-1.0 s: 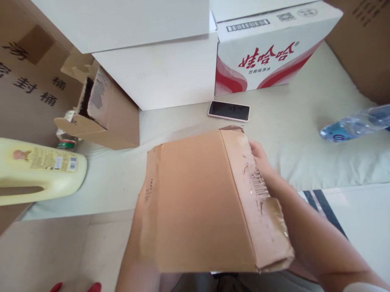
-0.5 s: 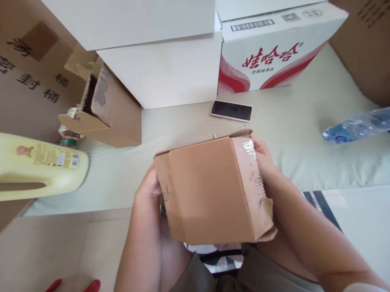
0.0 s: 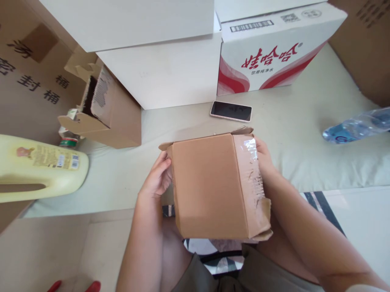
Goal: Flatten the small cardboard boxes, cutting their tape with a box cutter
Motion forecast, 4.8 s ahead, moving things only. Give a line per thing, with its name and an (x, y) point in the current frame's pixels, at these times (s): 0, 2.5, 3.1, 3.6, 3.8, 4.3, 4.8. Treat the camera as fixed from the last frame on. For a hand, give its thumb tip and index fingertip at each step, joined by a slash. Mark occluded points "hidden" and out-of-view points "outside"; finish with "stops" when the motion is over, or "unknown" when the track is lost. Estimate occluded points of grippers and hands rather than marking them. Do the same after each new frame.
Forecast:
small brown cardboard box with torn flaps: (214, 187) (173, 136) (193, 131) (153, 130) (157, 136) (181, 143) (185, 144)
left hand: (173, 159)/(174, 154) (139, 158)/(147, 155) (171, 159)/(162, 159) (122, 157)/(138, 147) (122, 157)/(142, 151) (130, 154)/(147, 141) (125, 156)/(143, 140)
right hand: (235, 145)/(239, 144) (216, 170)/(227, 134) (220, 156)/(238, 132) (225, 171)/(218, 156) (227, 154)/(228, 140) (223, 153)/(219, 151) (228, 151)/(223, 149)

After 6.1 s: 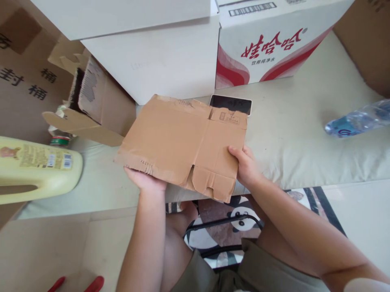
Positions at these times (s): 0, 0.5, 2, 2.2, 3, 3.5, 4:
small brown cardboard box with torn flaps: (184, 146) (185, 146) (215, 118) (223, 114) (219, 120) stops
white box cutter: (220, 160) (220, 160) (220, 160) (220, 160) (217, 160) (205, 165) (208, 167)
left hand: (124, 151)/(142, 139) (122, 153)/(139, 135) (153, 149)/(164, 148) (154, 150)/(162, 150) (154, 150)/(160, 154) (152, 153)/(155, 162) (136, 169)/(128, 200)
right hand: (228, 147)/(223, 146) (228, 147)/(223, 147) (262, 126)/(258, 126) (269, 123)/(270, 120) (219, 166)/(212, 155) (221, 168)/(211, 164) (220, 170)/(213, 167)

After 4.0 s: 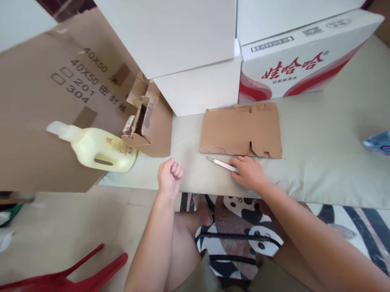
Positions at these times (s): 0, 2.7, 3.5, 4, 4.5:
small brown cardboard box with taped end: (151, 123) (200, 157) (196, 153) (195, 152) (189, 152)
white box cutter: (224, 165) (241, 140) (235, 151) (237, 156) (241, 162)
left hand: (173, 156)/(166, 175) (181, 139)/(194, 145) unknown
right hand: (235, 171)/(230, 168) (243, 147)/(241, 156) (240, 157)/(236, 163) (242, 163)/(244, 170) (248, 169)/(256, 178)

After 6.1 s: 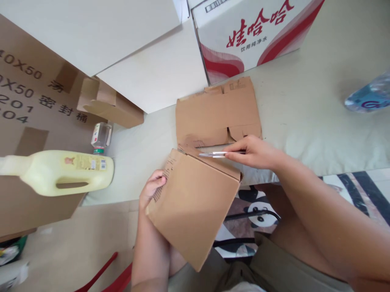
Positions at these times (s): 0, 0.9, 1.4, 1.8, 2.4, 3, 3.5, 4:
small brown cardboard box with taped end: (194, 207) (145, 143) (171, 143) (141, 140) (152, 147) (161, 153) (158, 146) (183, 157)
white box cutter: (218, 154) (222, 135) (213, 142) (229, 129) (242, 118) (222, 133) (221, 138) (214, 130)
left hand: (166, 178)/(164, 179) (129, 163)/(137, 156) (156, 159)/(159, 153) (132, 169)/(135, 170) unknown
right hand: (226, 156)/(223, 160) (230, 140)/(233, 149) (211, 151)/(212, 151) (224, 138)/(222, 136) (237, 126)/(231, 124) (229, 141)/(220, 130) (219, 151)/(212, 137) (212, 147)/(207, 137)

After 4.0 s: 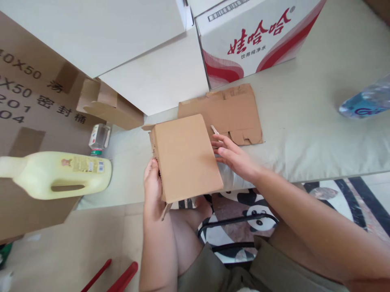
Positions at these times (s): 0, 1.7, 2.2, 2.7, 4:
small brown cardboard box with taped end: (185, 160) (189, 163) (187, 155) (183, 148) (186, 146)
right hand: (215, 150)/(209, 140) (219, 163)/(218, 147) (235, 150)/(226, 153) (221, 157)/(224, 152) (224, 138)/(228, 149)

